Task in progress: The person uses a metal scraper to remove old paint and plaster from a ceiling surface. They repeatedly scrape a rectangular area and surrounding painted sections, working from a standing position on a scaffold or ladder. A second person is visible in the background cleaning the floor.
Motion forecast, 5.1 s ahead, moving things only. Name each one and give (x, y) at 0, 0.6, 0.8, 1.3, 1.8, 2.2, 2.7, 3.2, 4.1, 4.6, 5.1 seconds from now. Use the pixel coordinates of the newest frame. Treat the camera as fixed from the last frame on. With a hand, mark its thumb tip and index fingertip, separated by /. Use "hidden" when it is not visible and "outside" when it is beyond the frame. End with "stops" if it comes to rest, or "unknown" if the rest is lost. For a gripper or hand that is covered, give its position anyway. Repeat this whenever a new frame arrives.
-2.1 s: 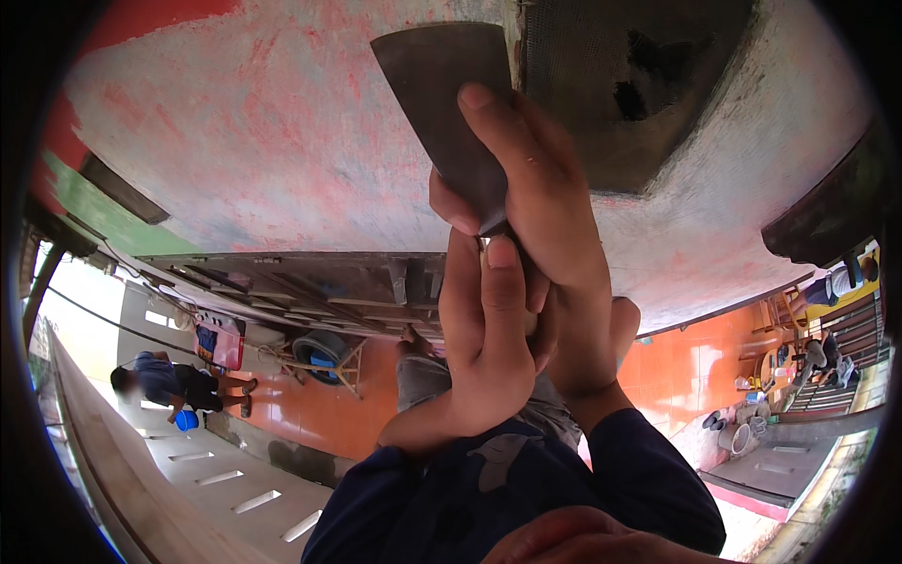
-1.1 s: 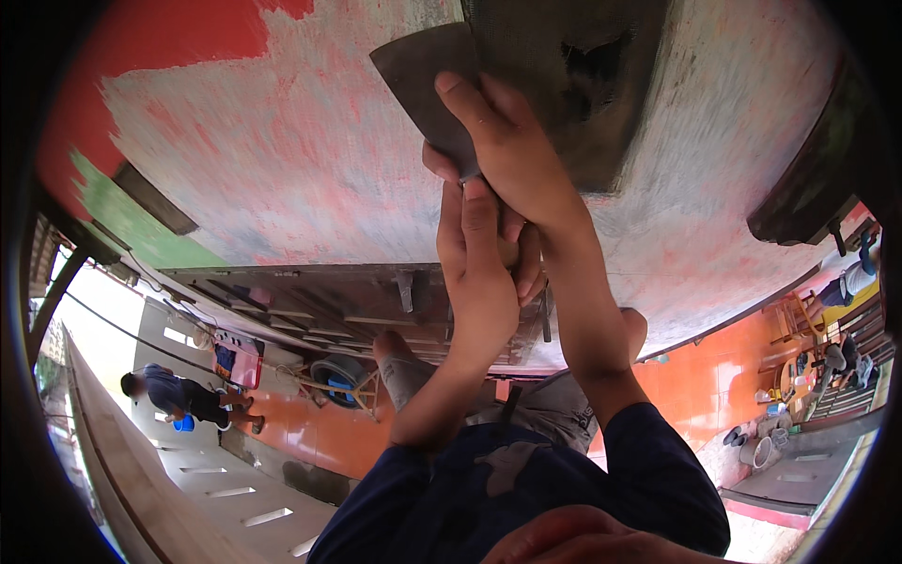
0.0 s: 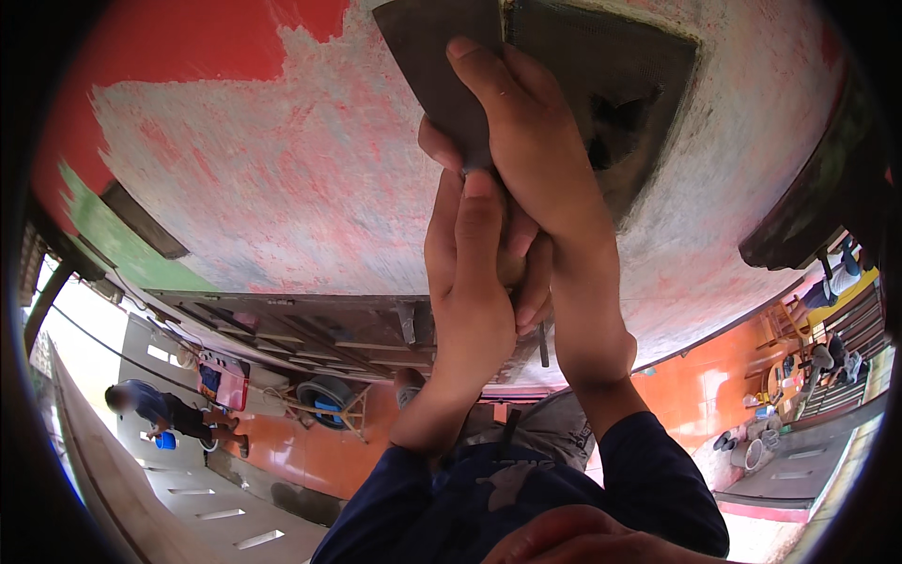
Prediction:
metal scraper with wooden handle: (457, 110) (540, 252) (551, 334) (511, 363) (682, 266) (738, 107) (740, 101) (743, 98) (716, 89) (703, 94) (681, 191)
left hand: (470, 193)/(518, 203) (471, 325)/(489, 291) (473, 394)/(471, 366) (480, 385)/(484, 370) (560, 402)/(572, 394) (549, 377)/(562, 373) (542, 372)/(558, 365) (524, 368)/(539, 364) (626, 257)/(644, 169) (684, 181)/(669, 61) (673, 178)/(640, 113)
right hand: (452, 66)/(455, 105) (561, 229)/(526, 233) (560, 309)/(540, 318) (509, 360)/(509, 350) (665, 259)/(660, 246) (706, 89)/(707, 89) (702, 81)/(707, 81) (713, 74)/(717, 55) (689, 73)/(686, 53) (669, 84)/(676, 44) (697, 164)/(667, 164)

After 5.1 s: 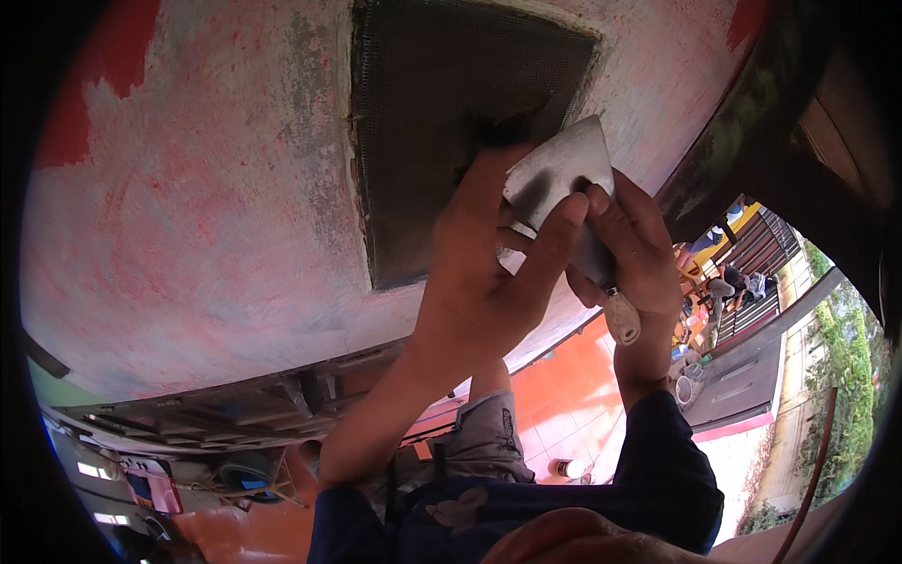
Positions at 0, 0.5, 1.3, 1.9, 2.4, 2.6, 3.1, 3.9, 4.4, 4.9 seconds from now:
metal scraper with wooden handle: (581, 211) (503, 147) (493, 114) (480, 76) (478, 123) (499, 126) (507, 127) (527, 114) (526, 113) (578, 135)
left hand: (574, 202)/(523, 128) (485, 43)/(467, 65) (501, 27)/(502, 38) (482, 32)/(476, 31) (491, 3)/(448, 28) (560, 36)/(506, 30) (515, 10)/(476, 18) (523, 18)/(512, 31) (504, 49)/(502, 74) (559, 49)/(570, 77)
right hand: (598, 177)/(555, 180) (527, 133)/(489, 118) (496, 112)/(474, 117) (486, 110)/(467, 112) (505, 125)/(496, 137) (501, 114)/(488, 116) (530, 121)/(504, 113) (544, 115)/(525, 108) (544, 125)/(528, 113) (588, 120)/(575, 128)

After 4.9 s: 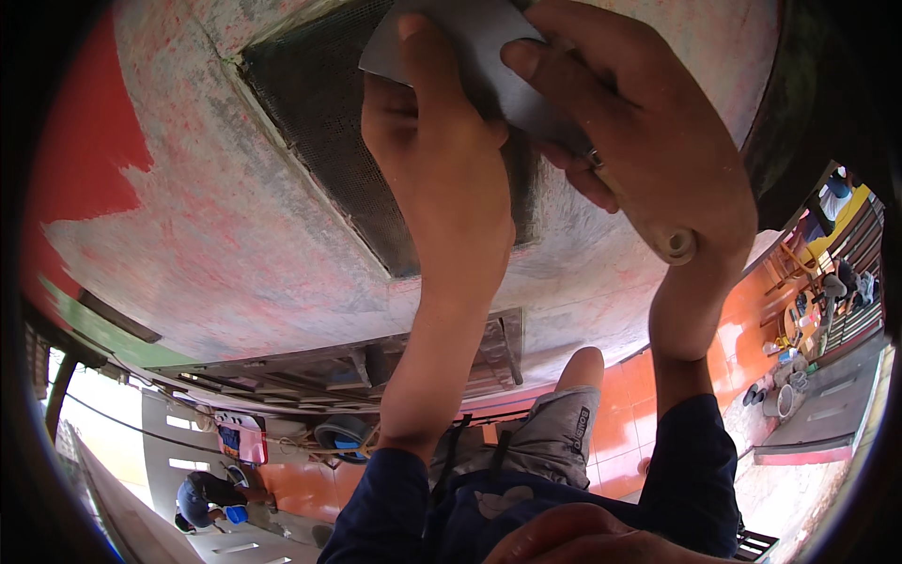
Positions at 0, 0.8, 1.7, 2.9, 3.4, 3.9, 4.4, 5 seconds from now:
metal scraper with wooden handle: (510, 93) (542, 35) (518, 387) (545, 372) (570, 310) (552, 218) (555, 229) (554, 230)
left hand: (414, 7)/(469, 26) (487, 25)/(512, 87) (503, 383)/(500, 376) (515, 427)/(520, 387) (528, 377)/(536, 340) (514, 326)/(521, 280) (517, 329)/(520, 285) (501, 326)/(509, 281)
right hand: (521, 69)/(524, 84) outside/(580, 18) (523, 405)/(524, 382) (538, 379)/(571, 334) (586, 332)/(610, 245) (528, 238)/(550, 190) (530, 247)/(548, 187) (519, 251)/(555, 189)

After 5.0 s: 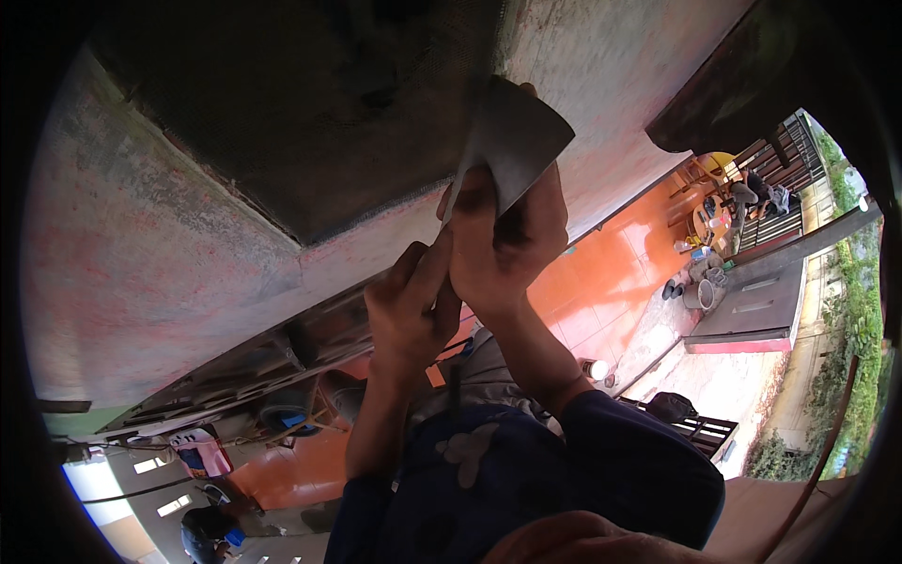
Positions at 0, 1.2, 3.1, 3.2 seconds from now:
metal scraper with wooden handle: (502, 152) (491, 147) (476, 172) (478, 173)
left hand: (443, 273)/(448, 220) (449, 267)/(438, 224) (443, 263)/(431, 237) (441, 265)/(431, 237)
right hand: (464, 183)/(508, 102) (453, 165)/(480, 144) (454, 167)/(476, 167) (454, 170)/(476, 166)

